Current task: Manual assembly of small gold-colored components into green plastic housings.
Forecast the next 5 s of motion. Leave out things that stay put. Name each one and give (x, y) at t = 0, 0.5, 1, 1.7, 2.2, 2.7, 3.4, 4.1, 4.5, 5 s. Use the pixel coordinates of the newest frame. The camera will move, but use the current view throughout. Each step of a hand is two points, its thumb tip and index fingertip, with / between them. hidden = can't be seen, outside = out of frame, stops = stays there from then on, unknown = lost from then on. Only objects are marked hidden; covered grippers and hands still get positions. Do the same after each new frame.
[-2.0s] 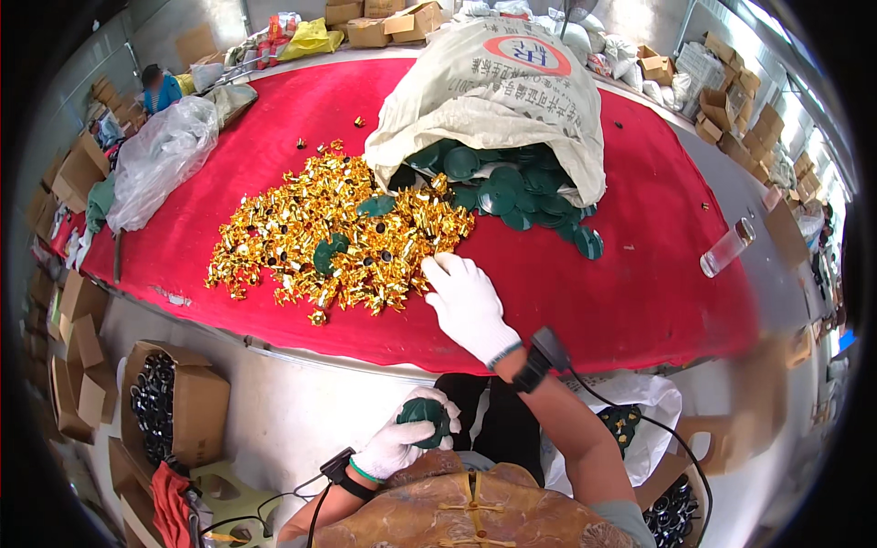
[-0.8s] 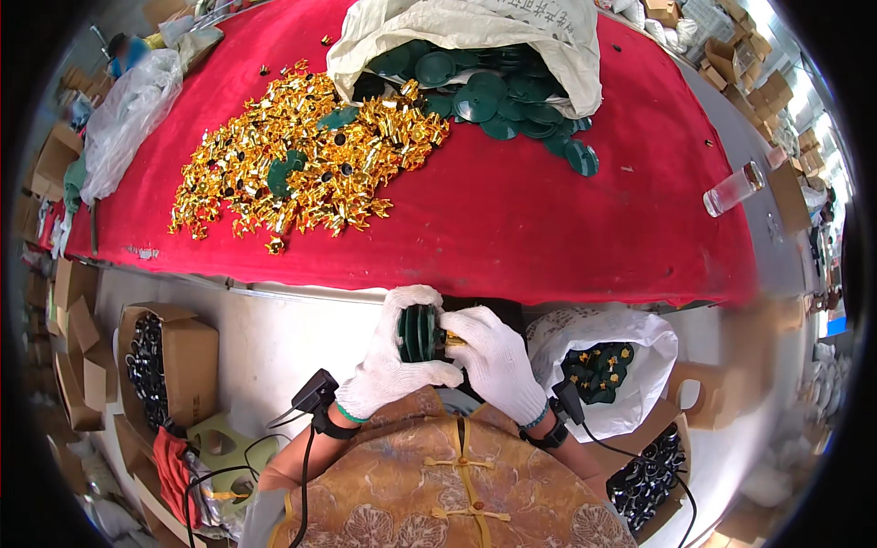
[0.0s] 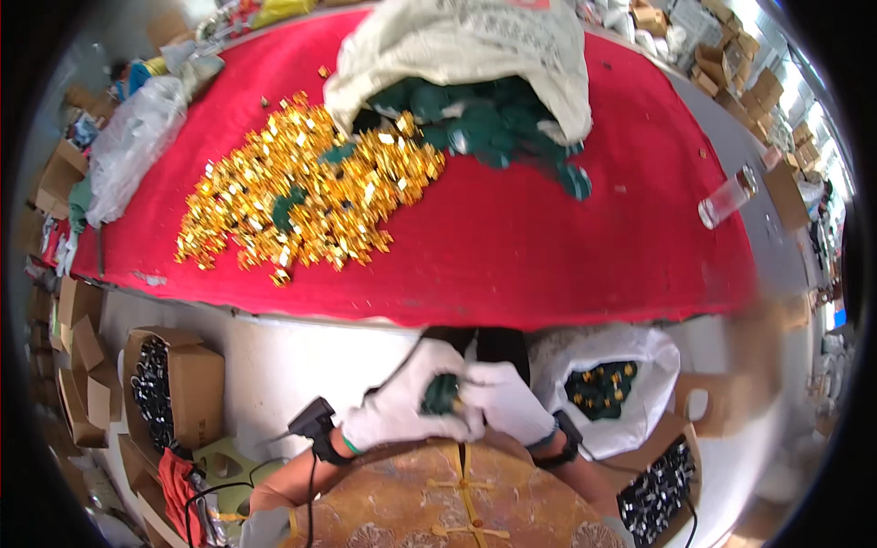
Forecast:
stack of green plastic discs: (440, 395) (437, 374) (434, 380) (427, 380) (417, 390) (434, 372) (431, 382) (442, 398) (462, 393) (455, 393)
small gold component: (458, 403) (456, 394) (454, 386) (441, 389) (432, 391) (435, 390) (440, 388) (458, 399) (465, 404) (470, 400)
left hand: (460, 429)/(464, 368) (457, 389)/(457, 358) (456, 401)/(452, 364) (448, 407)/(440, 370) (426, 411)/(426, 359) (452, 389)/(449, 358) (449, 409)/(446, 364) (444, 420)/(468, 377) (472, 438)/(479, 375) (473, 440)/(474, 373)
right hand: (458, 393)/(455, 391) (451, 401)/(464, 378) (445, 406)/(452, 385) (429, 393)/(437, 375) (434, 377)/(422, 395) (448, 381)/(443, 386) (445, 372)/(435, 404) (468, 382)/(447, 402) (460, 414)/(476, 396) (462, 415)/(474, 392)

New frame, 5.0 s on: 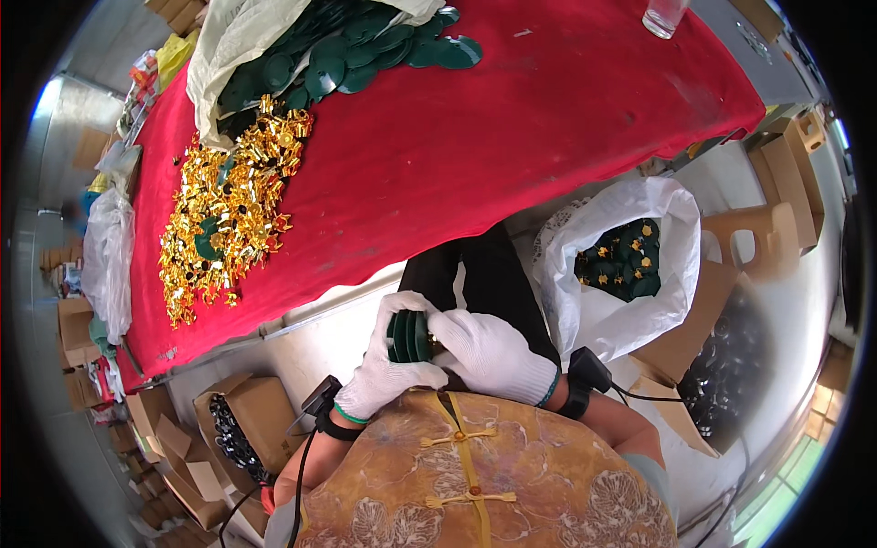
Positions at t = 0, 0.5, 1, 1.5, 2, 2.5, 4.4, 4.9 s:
stack of green plastic discs: (408, 337) (407, 337) (418, 348) (419, 352) (413, 352) (409, 347) (387, 329) (374, 312)
small gold component: (432, 338) (436, 334) (442, 343) (446, 352) (443, 341) (437, 348) hidden hidden
small gold component: hidden hidden hidden hidden hidden hidden (389, 140) (401, 177)
left hand: (449, 382)/(422, 308) (452, 379)/(422, 311) (456, 384)/(439, 331) (457, 386)/(435, 326) (455, 389)/(430, 321) (450, 394)/(428, 321) (418, 336)/(399, 306) (399, 316)/(380, 282)
right hand: (430, 357)/(432, 328) (432, 346)/(439, 319) (437, 337)/(442, 342) (439, 334)/(441, 351) (433, 363)/(437, 341) (440, 365)/(437, 337) (389, 151)/(378, 127) (405, 187)/(391, 160)

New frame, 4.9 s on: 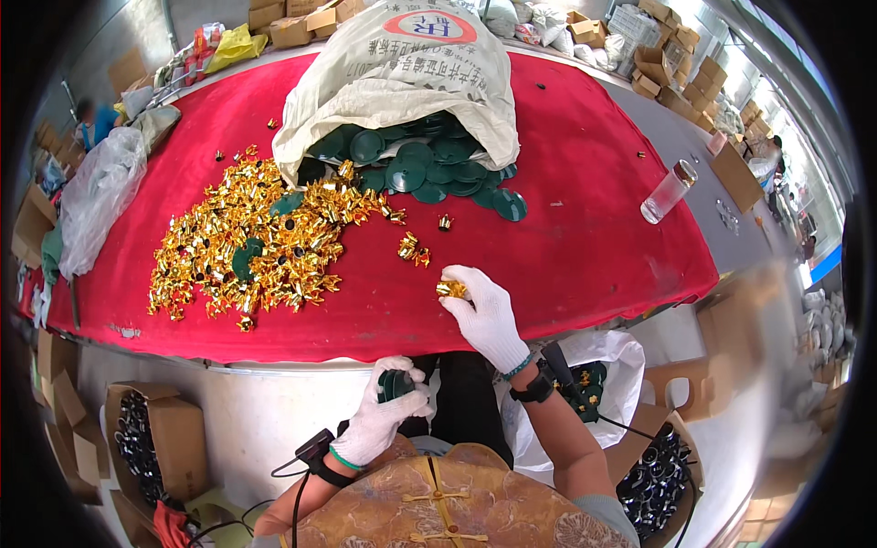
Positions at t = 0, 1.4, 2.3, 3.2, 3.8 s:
stack of green plastic discs: (395, 386) (388, 359) (409, 385) (408, 410) (403, 408)
small gold component: (451, 289) (424, 339) (426, 376) (426, 407) (423, 406)
left hand: (417, 395)/(407, 364) (424, 388)/(399, 329) (442, 409)/(417, 360) (438, 446)/(428, 395) (438, 447)/(423, 393)
right hand: (451, 298)/(449, 274) (431, 350)/(419, 326) (424, 388)/(423, 377) (430, 401)/(427, 408) (425, 415)/(426, 403)

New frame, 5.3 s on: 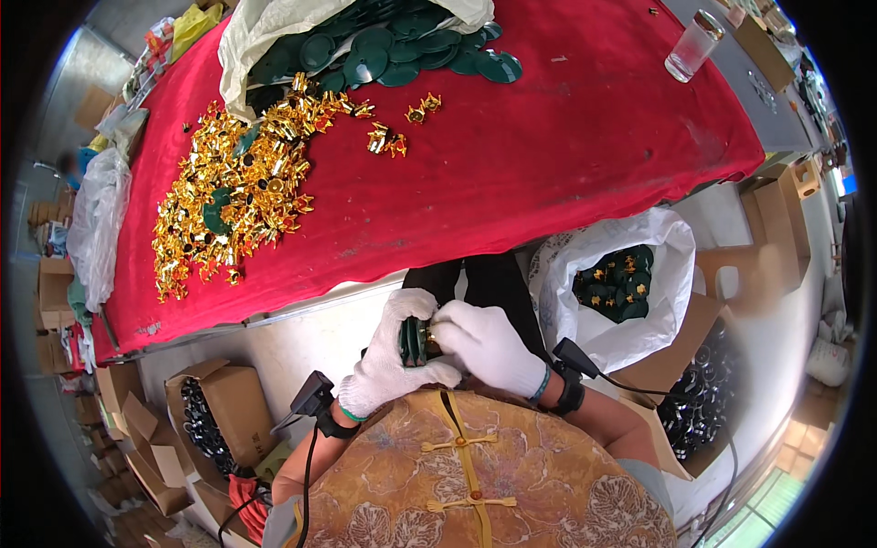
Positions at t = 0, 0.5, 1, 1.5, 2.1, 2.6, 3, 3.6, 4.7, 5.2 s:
stack of green plastic discs: (414, 341) (415, 345) (413, 344) (411, 341) (416, 345) (421, 354) (408, 334) (410, 336) (431, 328) (417, 316)
left hand: (453, 377)/(425, 314) (449, 378)/(430, 316) (456, 378)/(430, 318) (458, 380)/(427, 313) (457, 380)/(432, 318) (457, 379)/(443, 325) (453, 380)/(423, 306) (457, 382)/(432, 316) (463, 367)/(446, 299) (436, 323)/(435, 294)
right hand: (433, 332)/(440, 328) (433, 341)/(437, 333) (435, 340)/(438, 337) (434, 345)/(435, 334) (438, 334)/(436, 337) (440, 339)/(445, 347) (436, 350)/(435, 321) (439, 336)/(444, 322) (456, 329)/(457, 322) (512, 204)/(518, 169)

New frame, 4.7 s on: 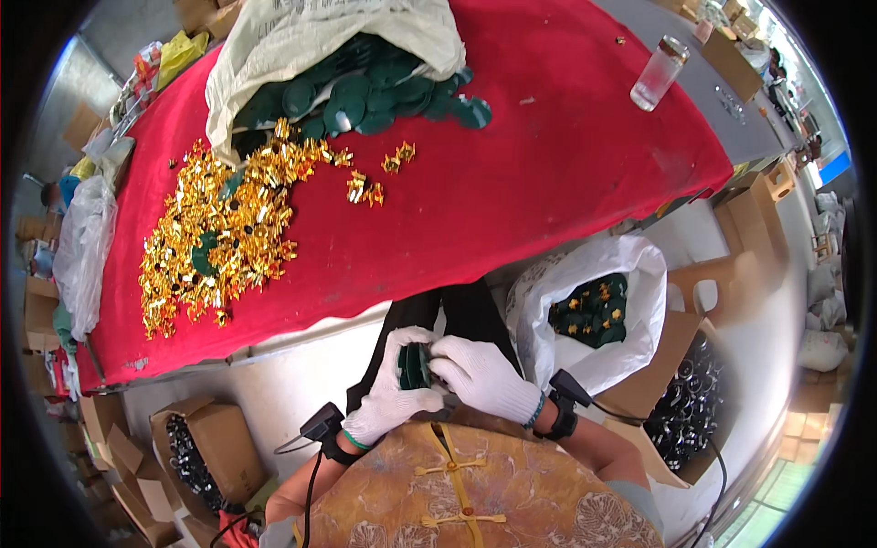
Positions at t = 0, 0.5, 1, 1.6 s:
stack of green plastic discs: (412, 366) (399, 355) (375, 359) (398, 363)
small gold component: (373, 195) (373, 195) (391, 215) (420, 356)
left hand: (445, 401)/(425, 338) (417, 360)/(415, 333) (399, 374)/(387, 331) (447, 403)/(415, 328)
right hand: (437, 366)/(437, 359) (484, 248)/(488, 214) (392, 226)/(392, 209) (427, 366)/(415, 345)

